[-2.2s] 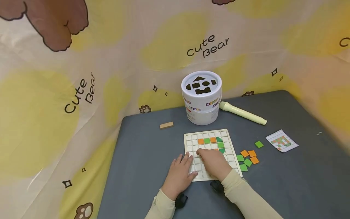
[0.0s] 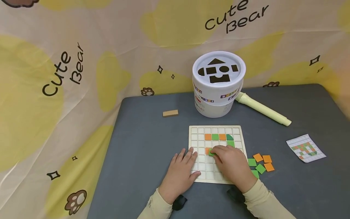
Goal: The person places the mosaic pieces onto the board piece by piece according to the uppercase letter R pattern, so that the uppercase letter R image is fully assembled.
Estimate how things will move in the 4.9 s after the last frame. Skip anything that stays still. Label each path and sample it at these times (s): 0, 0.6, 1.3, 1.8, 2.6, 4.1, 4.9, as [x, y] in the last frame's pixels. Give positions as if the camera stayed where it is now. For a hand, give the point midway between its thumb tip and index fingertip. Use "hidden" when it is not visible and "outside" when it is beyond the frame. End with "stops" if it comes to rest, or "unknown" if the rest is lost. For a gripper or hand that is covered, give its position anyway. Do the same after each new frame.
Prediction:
green square tile: [212, 153] [208, 144] stops
green square tile: [260, 168] [260, 168] [260, 168] [260, 168] [264, 171] [210, 159] [210, 158]
right hand: [210, 154] [210, 145] [255, 165] [265, 162] [261, 172] [207, 165] [265, 160]

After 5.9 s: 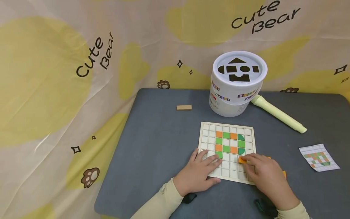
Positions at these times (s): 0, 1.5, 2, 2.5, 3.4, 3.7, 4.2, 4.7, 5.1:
orange square tile: [242, 160] [226, 156] stops
orange square tile: [269, 158] [269, 158] [269, 158] [271, 158] [218, 162] stops
green square tile: [261, 163] [261, 163] [261, 163] [261, 163] [261, 163] [261, 163] [261, 163] [260, 161] [236, 165]
left hand: [220, 171] [210, 158] [200, 154] stops
right hand: [243, 162] [260, 153] [266, 160] [269, 160] [217, 166] [219, 161] [274, 170] [260, 167] [238, 170]

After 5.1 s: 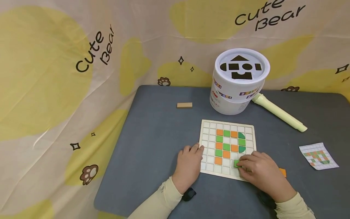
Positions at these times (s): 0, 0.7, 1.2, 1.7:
green square tile: [263, 173] [263, 173] [263, 173] [256, 169]
right hand: [238, 169] [235, 160] [266, 166] [254, 174]

